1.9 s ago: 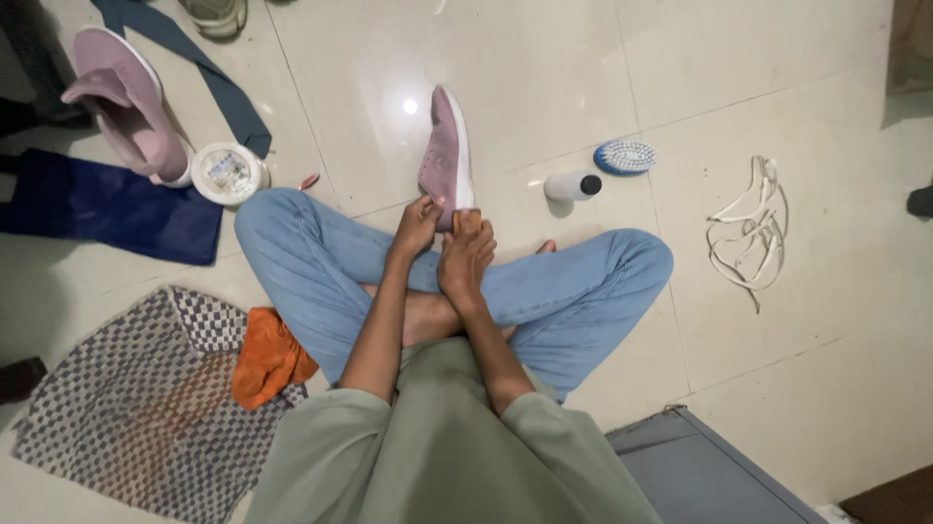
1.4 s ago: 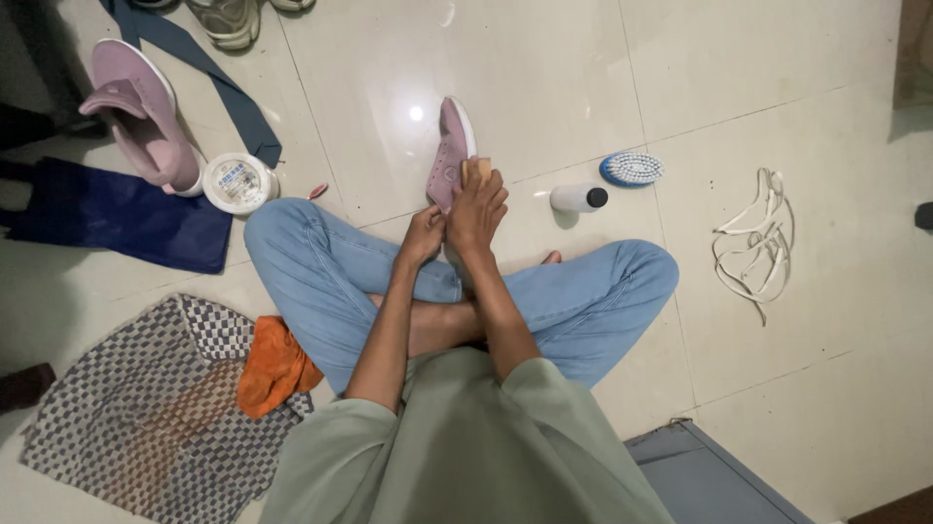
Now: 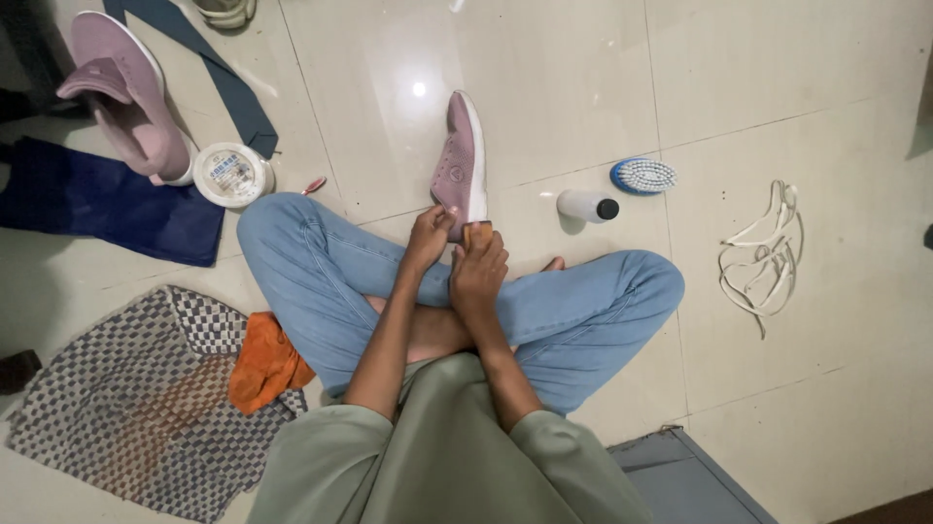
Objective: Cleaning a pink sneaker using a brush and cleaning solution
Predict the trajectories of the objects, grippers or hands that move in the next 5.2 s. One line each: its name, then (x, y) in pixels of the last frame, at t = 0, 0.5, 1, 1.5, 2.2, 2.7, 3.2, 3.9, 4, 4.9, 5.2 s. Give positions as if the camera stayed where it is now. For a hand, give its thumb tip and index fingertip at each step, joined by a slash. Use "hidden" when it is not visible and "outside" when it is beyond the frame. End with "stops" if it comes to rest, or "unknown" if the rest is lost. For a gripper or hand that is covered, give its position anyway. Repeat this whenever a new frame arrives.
wooden shoe brush: (478, 236) (489, 178) (486, 192) (471, 97) (456, 84) (478, 119) (460, 85) (477, 105) (471, 90) (475, 99) (466, 81)
left hand: (452, 215)/(456, 212) (451, 217)/(454, 210) (452, 215)/(455, 210) (454, 214)/(443, 231) (454, 212)/(439, 230) (454, 219)/(458, 221) (458, 223)/(461, 229) (459, 219)/(457, 232) (459, 212)/(439, 231) stops
right hand: (459, 244)/(479, 221) (470, 193)/(492, 166) (467, 207)/(483, 184) (468, 107)/(471, 83) (455, 90)/(455, 84) (463, 137)/(470, 108) (449, 100)/(451, 91) (461, 120)/(468, 97) (458, 102)/(460, 85) (458, 113)/(464, 87) (453, 95)/(455, 82)

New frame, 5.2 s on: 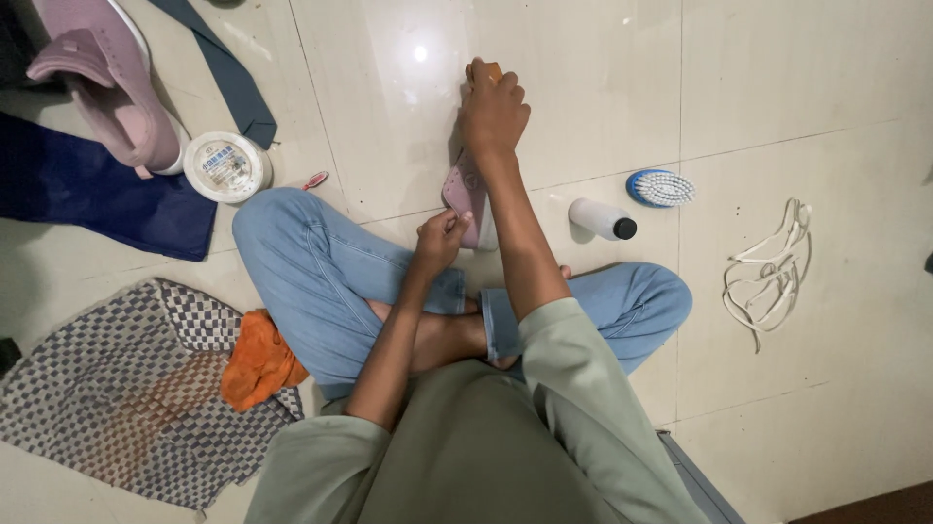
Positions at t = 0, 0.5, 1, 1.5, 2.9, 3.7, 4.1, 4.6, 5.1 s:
wooden shoe brush: (487, 74) (503, 129) (503, 207) (519, 231) (520, 256) (481, 221) (499, 179) (486, 225) (486, 100)
left hand: (468, 215)/(448, 235) (465, 218)/(465, 228) (466, 215)/(467, 222) (444, 228)/(434, 211) (472, 226)/(463, 232) (458, 217)/(459, 222) stops
right hand: (472, 88)/(475, 74) (483, 150)/(496, 115) (487, 221)/(499, 192) (540, 220)/(542, 208) (540, 245)/(541, 231) (459, 227)/(486, 199) (480, 189)/(512, 160) (467, 232)/(493, 204) (485, 106)/(491, 79)

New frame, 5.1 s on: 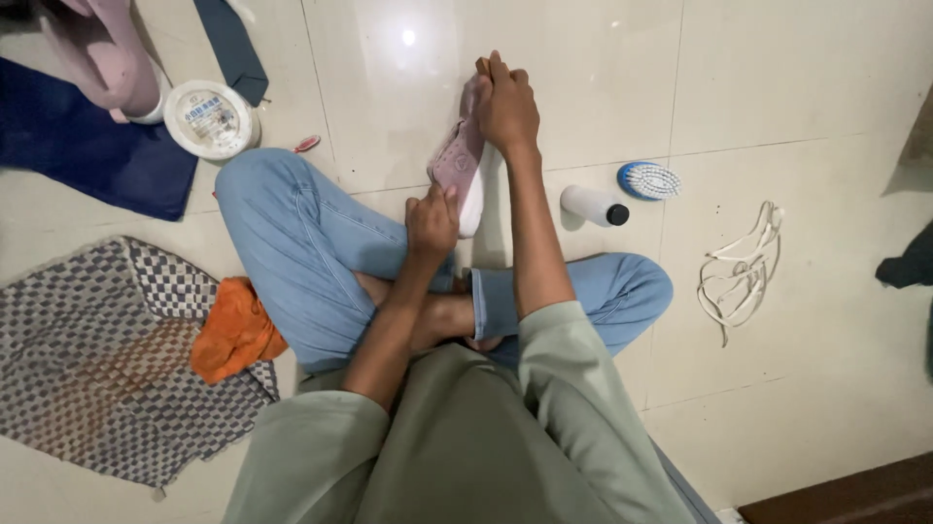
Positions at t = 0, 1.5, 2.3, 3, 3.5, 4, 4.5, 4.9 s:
wooden shoe brush: (488, 71) (495, 68) (495, 69) (503, 99) (480, 55) (498, 166) (493, 172) (514, 198)
left hand: (454, 189)/(445, 199) (452, 184)/(449, 198) (452, 184)/(448, 197) (455, 183)/(448, 199) (456, 186)/(449, 201) (454, 184)/(449, 194) (452, 185)/(448, 201) (469, 239)/(452, 232)
right hand: (488, 77)/(495, 52) (497, 73)/(495, 65) (493, 76)/(493, 61) (492, 110)/(503, 90) (473, 62)/(479, 57) (477, 174)/(498, 155) (474, 176)/(493, 162) (508, 202)/(523, 187)

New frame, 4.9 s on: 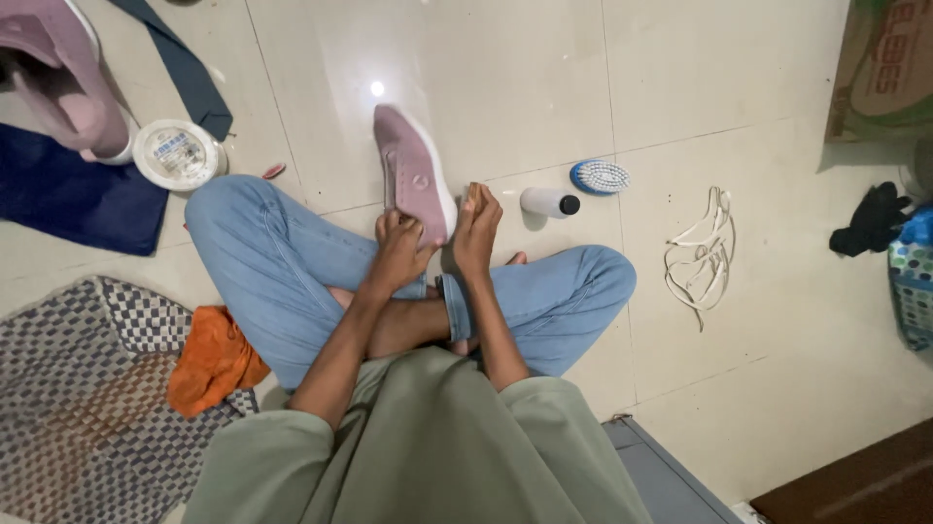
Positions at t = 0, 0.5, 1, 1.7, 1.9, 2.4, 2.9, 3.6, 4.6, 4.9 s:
pink sneaker with white sole: (414, 172) (399, 188) (402, 201) (402, 209) (405, 213) (403, 213) (409, 220) (399, 215) (401, 205) (393, 205)
wooden shoe brush: (474, 201) (458, 237) (456, 250) (441, 255) (452, 233) (443, 241) (437, 197) (424, 222) (432, 212) (422, 229)
left hand: (438, 246)/(421, 242) (412, 226)/(416, 235) (398, 221)/(414, 226) (411, 227)/(418, 254) (413, 230)/(416, 254) (402, 228)/(404, 253) (411, 236)/(404, 262) (394, 231)/(395, 253) (394, 220)/(399, 239) (377, 217)/(386, 233)
right hand: (469, 205)/(481, 190) (443, 248)/(459, 228) (438, 266)/(457, 237) (422, 272)/(438, 240) (433, 249)/(451, 218) (423, 260)/(440, 228) (432, 204)/(444, 187) (416, 237)/(423, 209) (425, 228)/(431, 200) (416, 244)/(423, 214)

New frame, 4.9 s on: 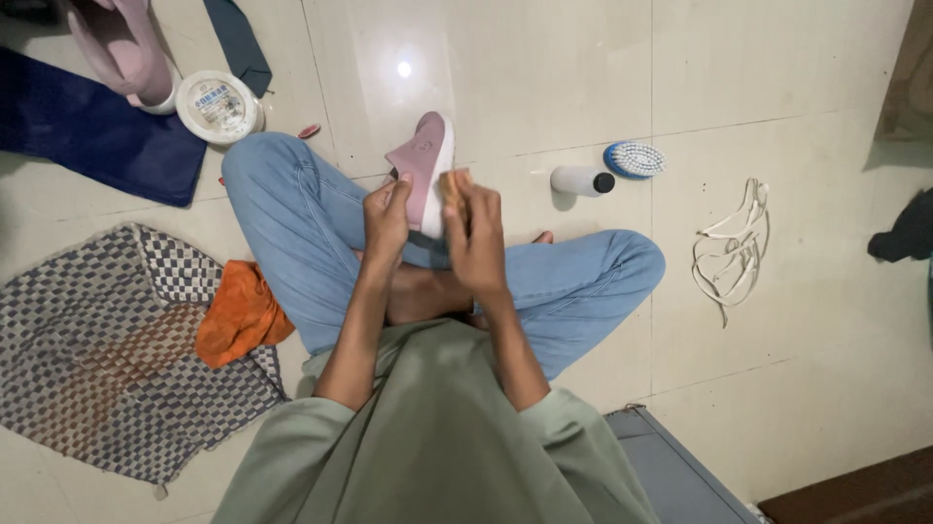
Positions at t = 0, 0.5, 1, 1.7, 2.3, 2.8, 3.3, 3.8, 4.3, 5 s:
pink sneaker with white sole: (424, 169) (437, 157) (441, 156) (443, 160) (430, 163) (428, 154) (425, 158) stops
wooden shoe brush: (453, 191) (473, 178) (469, 208) (470, 214) (468, 160) (455, 186) (454, 194) (448, 162) (437, 209) (448, 166)
left hand: (407, 180)/(415, 196) (437, 187)/(441, 212) (440, 185)/(441, 212) (438, 187)/(439, 215) (422, 191)/(422, 218) (417, 188)/(422, 211) (414, 189)/(417, 211) (410, 188)/(415, 210) stops
right hand: (447, 206)/(455, 176) (447, 189)/(468, 160) (444, 223)/(468, 193) (444, 232)/(468, 199) (450, 176)/(469, 149) (430, 203)/(453, 172) (434, 212)/(455, 181) (426, 179)/(446, 152) (417, 229)/(436, 194) (429, 181)/(447, 152)

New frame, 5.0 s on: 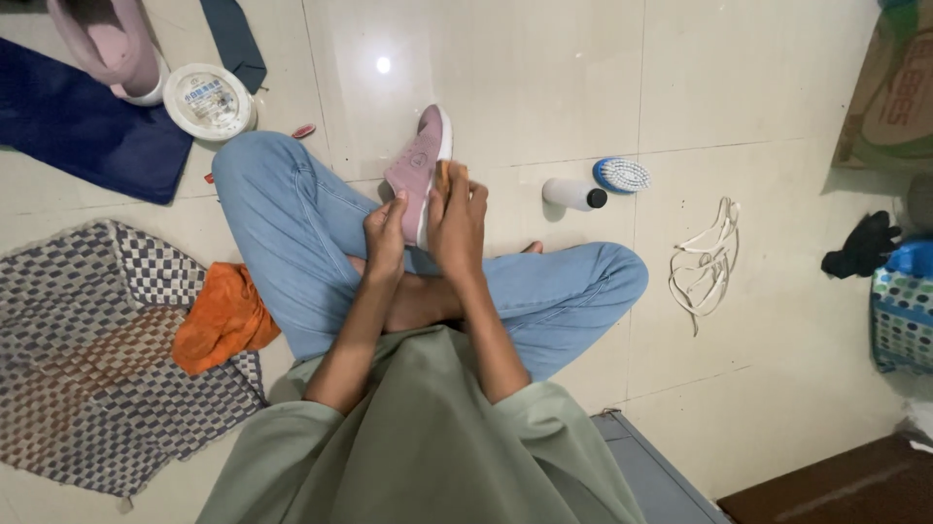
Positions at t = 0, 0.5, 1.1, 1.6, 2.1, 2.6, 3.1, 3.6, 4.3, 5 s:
wooden shoe brush: (450, 179) (441, 193) (437, 215) (453, 158) (432, 212) (457, 152) (450, 183) (460, 114) (463, 124) (472, 136)
left hand: (404, 193)/(409, 213) (401, 191)/(405, 215) (403, 192)/(406, 216) (405, 191)/(409, 212) (405, 191)/(406, 218) (415, 197)/(415, 220) (417, 197)/(415, 224) (420, 195)/(404, 225) (422, 197)/(414, 228) (429, 205)/(423, 232)
right hand: (432, 193)/(450, 165) (421, 210)/(440, 180) (417, 231)/(436, 200) (434, 172)/(452, 146) (412, 227)/(427, 198) (434, 166)/(455, 139) (433, 196)/(453, 173) (457, 124)/(471, 105) (453, 136)/(470, 119) (468, 138)/(481, 128)

